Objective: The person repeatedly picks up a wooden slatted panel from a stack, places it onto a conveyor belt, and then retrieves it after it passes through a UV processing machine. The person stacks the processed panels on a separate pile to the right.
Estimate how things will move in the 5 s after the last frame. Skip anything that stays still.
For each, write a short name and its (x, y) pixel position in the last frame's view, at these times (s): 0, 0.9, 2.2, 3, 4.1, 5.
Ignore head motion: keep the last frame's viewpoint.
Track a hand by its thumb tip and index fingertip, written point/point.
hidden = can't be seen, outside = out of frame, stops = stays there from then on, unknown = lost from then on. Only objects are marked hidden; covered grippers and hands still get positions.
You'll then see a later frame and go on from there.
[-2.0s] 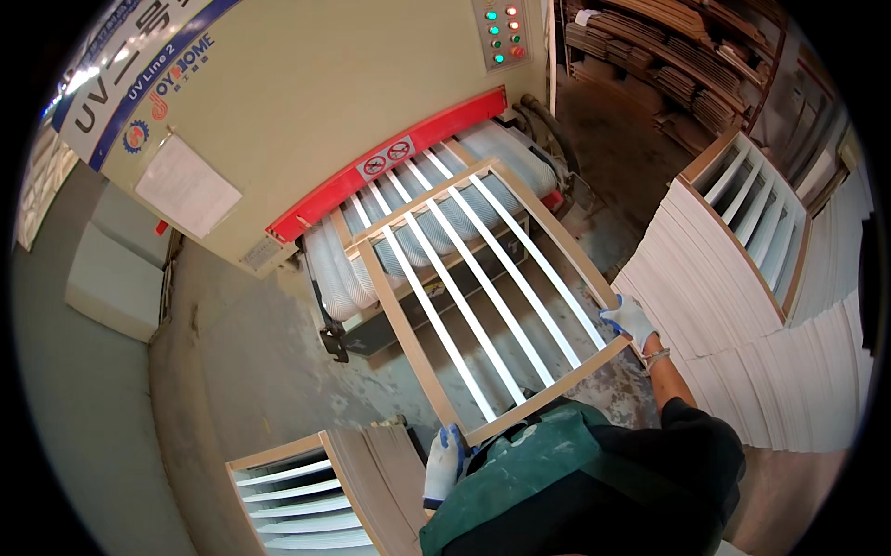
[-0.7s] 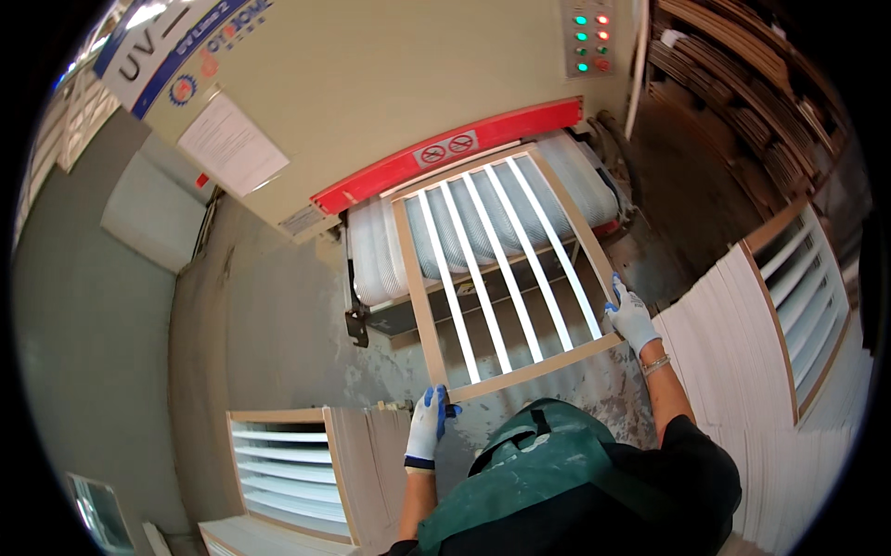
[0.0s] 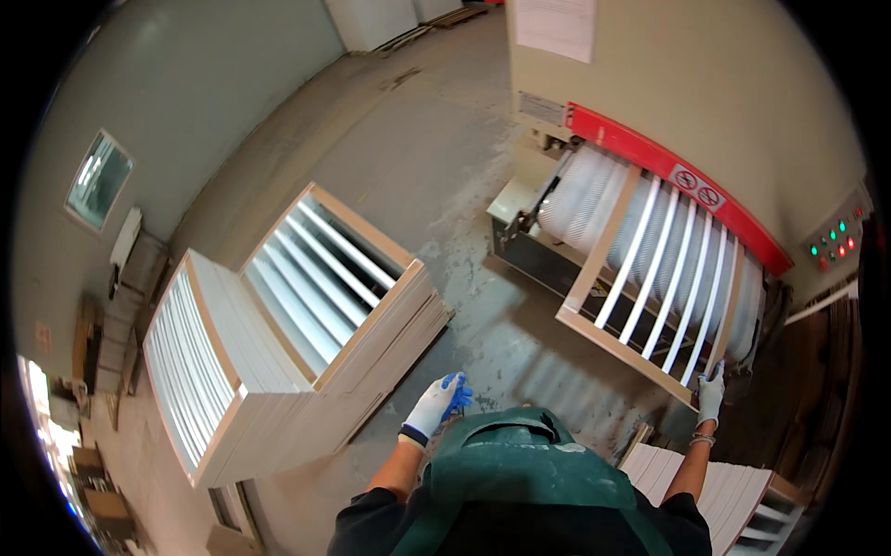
wooden slatted panel: (660, 278) (686, 232) (686, 232) (686, 232) hidden hidden
wooden slatted panel: hidden (257, 280) (561, 348) (688, 350) (698, 287) (752, 282)
wooden slatted panel: (327, 282) (300, 279) (576, 322) (652, 324) (666, 296) (647, 362)
left hand: (460, 378)/(468, 381) (340, 403)/(354, 401) (450, 379)/(447, 375) (520, 356)/(515, 354) (549, 320)/(543, 326) (510, 392)/(499, 391)
right hand: (702, 376)/(724, 358) (418, 271)/(426, 253) (613, 449)/(627, 440) (654, 432)/(659, 433) (682, 393)/(689, 394) (650, 465)/(654, 468)

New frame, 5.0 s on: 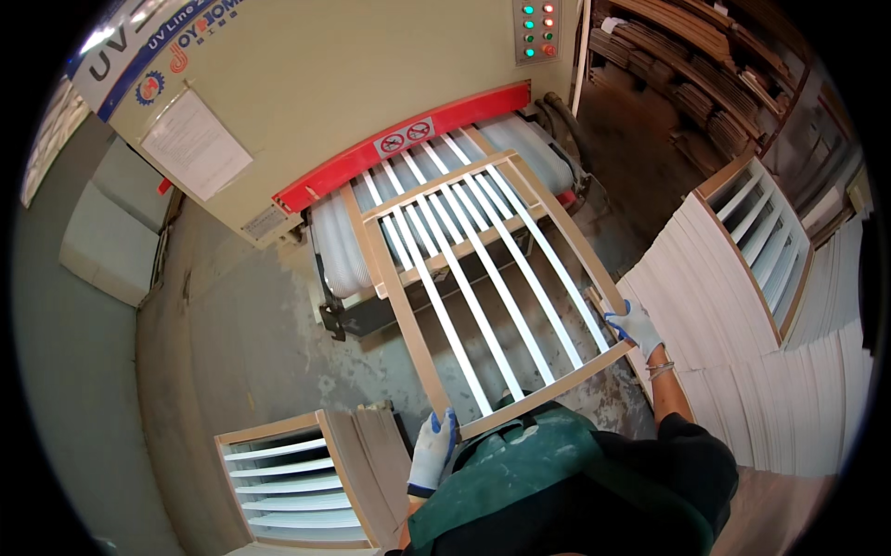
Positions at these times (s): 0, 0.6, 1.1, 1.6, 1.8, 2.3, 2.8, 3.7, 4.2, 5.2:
wooden slatted panel: (494, 289) (496, 292) (495, 289) (494, 287) (489, 284) (474, 258) (467, 239) (440, 185) stops
wooden slatted panel: hidden hidden hidden hidden hidden hidden hidden hidden (251, 521) (302, 435)
wooden slatted panel: (290, 484) (290, 484) (290, 484) (290, 484) (290, 484) (290, 484) (290, 484) (290, 484) (285, 487) (376, 362)
left hand: (452, 416)/(449, 422) (458, 421)/(455, 424) (459, 418)/(457, 424) (455, 415)/(457, 423) (452, 407)/(453, 415) (435, 373)/(443, 385) (434, 387)/(445, 389) (412, 504)/(423, 498) (390, 535)/(400, 525) (402, 477)/(403, 478)
right hand: (608, 318)/(616, 313) (611, 322)/(619, 317) (610, 319)/(621, 309) (605, 316)/(617, 299) (600, 309)/(614, 290) (590, 284)/(596, 253) (574, 257)/(578, 228) (338, 360)/(319, 336) (331, 410)/(321, 394) (532, 350)/(534, 334)

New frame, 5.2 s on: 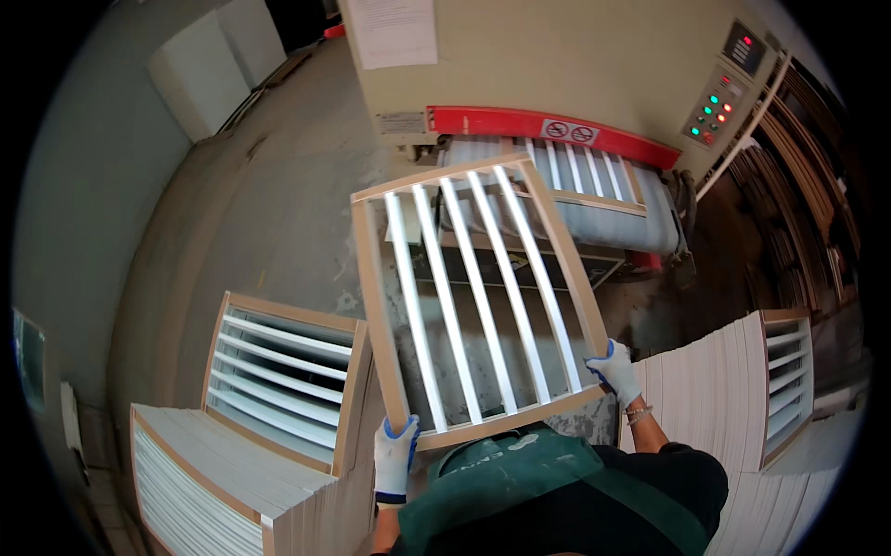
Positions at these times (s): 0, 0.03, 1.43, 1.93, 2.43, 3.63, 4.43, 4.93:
wooden slatted panel: (479, 303) (491, 301) (586, 245) (577, 224) (585, 157) stops
wooden slatted panel: (476, 296) (489, 294) (593, 241) (584, 230) (583, 245) (592, 299) (597, 295) (597, 282)
left hand: (415, 422)/(412, 424) (424, 416)/(419, 419) (486, 318)/(486, 346) (487, 305)/(487, 312) (496, 318)/(494, 331) (499, 391)/(494, 393) (506, 385)/(502, 394) (493, 362)/(494, 377)
right hand: (588, 364)/(594, 352) (596, 368)/(602, 357) (643, 315)/(642, 312) (650, 298)/(647, 296) (645, 320)/(648, 324) (650, 384)/(655, 386) (646, 383)/(653, 383) (651, 362)/(670, 347)

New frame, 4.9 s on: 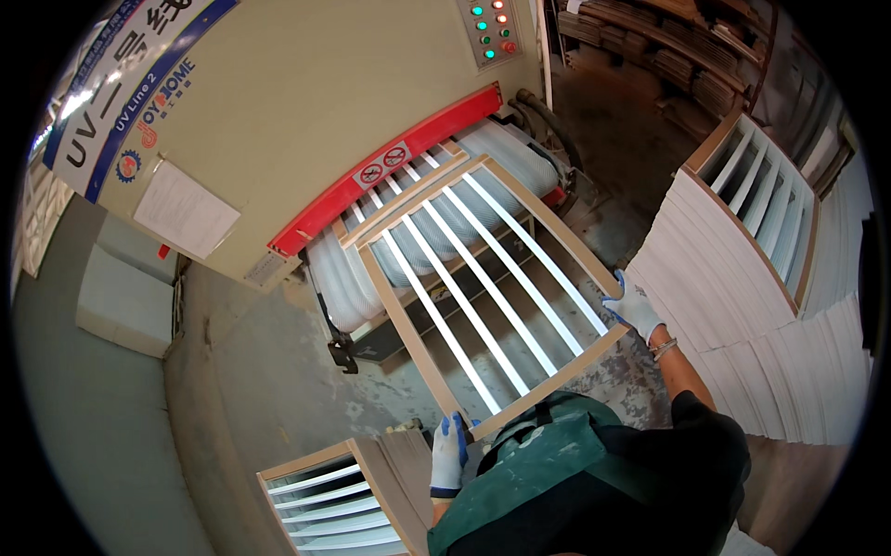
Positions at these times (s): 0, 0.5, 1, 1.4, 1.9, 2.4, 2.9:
wooden slatted panel: (484, 292) (464, 272) (399, 203) (424, 209) (419, 234) (377, 263) (377, 263)
wooden slatted panel: (331, 512) (331, 512) (331, 512) (331, 512) (331, 512) (322, 523) (347, 495)
left hand: (452, 414)/(466, 421) (413, 394)/(415, 387) (474, 539)/(458, 465) (443, 510)/(426, 460) (436, 507)/(437, 498) (451, 543)/(457, 533) (450, 524)/(457, 519)
right hand: (605, 302)/(617, 271) (588, 281)/(584, 248) (573, 249)/(565, 219) (558, 228)/(552, 202) (465, 216)/(461, 190) (357, 448)/(346, 432) (397, 414)/(390, 400)

